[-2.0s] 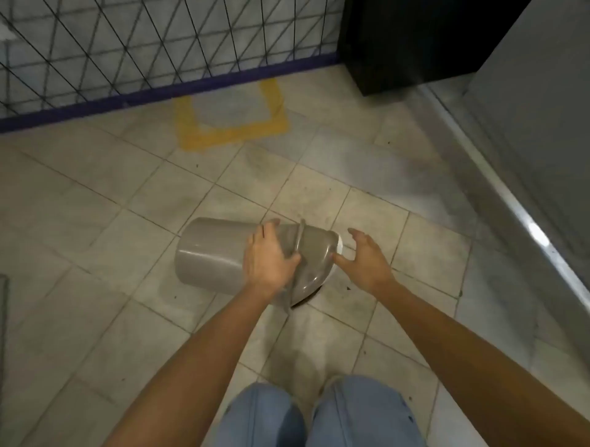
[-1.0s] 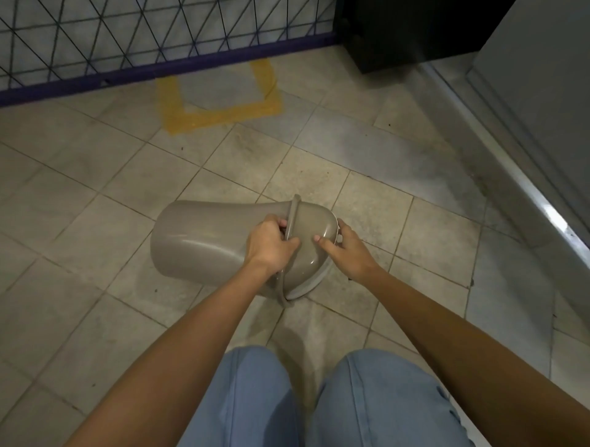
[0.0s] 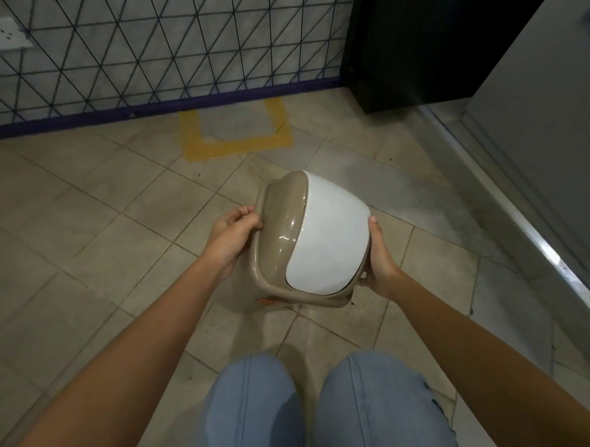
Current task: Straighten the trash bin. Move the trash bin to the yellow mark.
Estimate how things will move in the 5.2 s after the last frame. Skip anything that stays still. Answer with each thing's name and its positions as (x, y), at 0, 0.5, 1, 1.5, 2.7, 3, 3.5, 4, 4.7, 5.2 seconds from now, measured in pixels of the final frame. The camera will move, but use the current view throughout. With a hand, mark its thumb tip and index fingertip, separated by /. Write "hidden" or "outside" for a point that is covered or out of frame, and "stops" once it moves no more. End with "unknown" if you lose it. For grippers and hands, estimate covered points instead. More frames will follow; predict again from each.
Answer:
beige trash bin with white swing lid: (302, 243) (292, 248) (287, 249) (287, 253) (271, 203) (267, 187) (261, 161) (248, 137) (235, 117) (234, 105)
left hand: (260, 224)/(264, 214) (231, 245)/(240, 232) (228, 260)/(226, 233) (266, 307)/(235, 246) (257, 245)/(225, 217) (251, 229)/(220, 201) (248, 204)/(215, 172) (237, 181)/(208, 155) (229, 156)/(197, 135) (226, 140)/(195, 120)
right hand: (373, 217)/(344, 232) (353, 212)/(339, 222) (319, 283)/(341, 228) (317, 303)/(341, 240) (304, 237)/(323, 199) (298, 222)/(316, 187) (290, 201)/(310, 156) (277, 176)/(296, 134) (263, 152)/(282, 115) (262, 137)/(279, 105)

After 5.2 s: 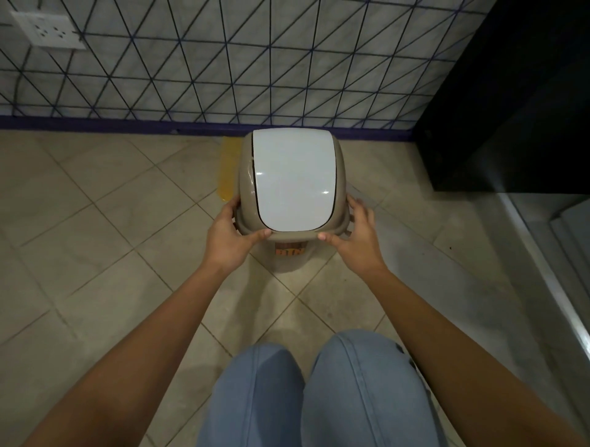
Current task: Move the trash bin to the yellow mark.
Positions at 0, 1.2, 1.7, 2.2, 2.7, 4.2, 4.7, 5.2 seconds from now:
beige trash bin with white swing lid: (292, 196) (292, 156) (288, 141) (287, 129) (286, 113) (285, 86) stops
left hand: (271, 230)/(240, 192) (268, 187)/(245, 154) (267, 169)/(245, 137) (265, 153)/(244, 125) (268, 135)/(248, 109) (271, 108)/(247, 82) (273, 108)/(247, 83) (278, 111)/(252, 80)
right hand: (316, 234)/(345, 193) (313, 193)/(337, 164) (308, 177)/(331, 150) (306, 162)/(329, 137) (303, 146)/(327, 118) (302, 114)/(324, 93) (303, 114)/(325, 93) (303, 112)/(326, 85)

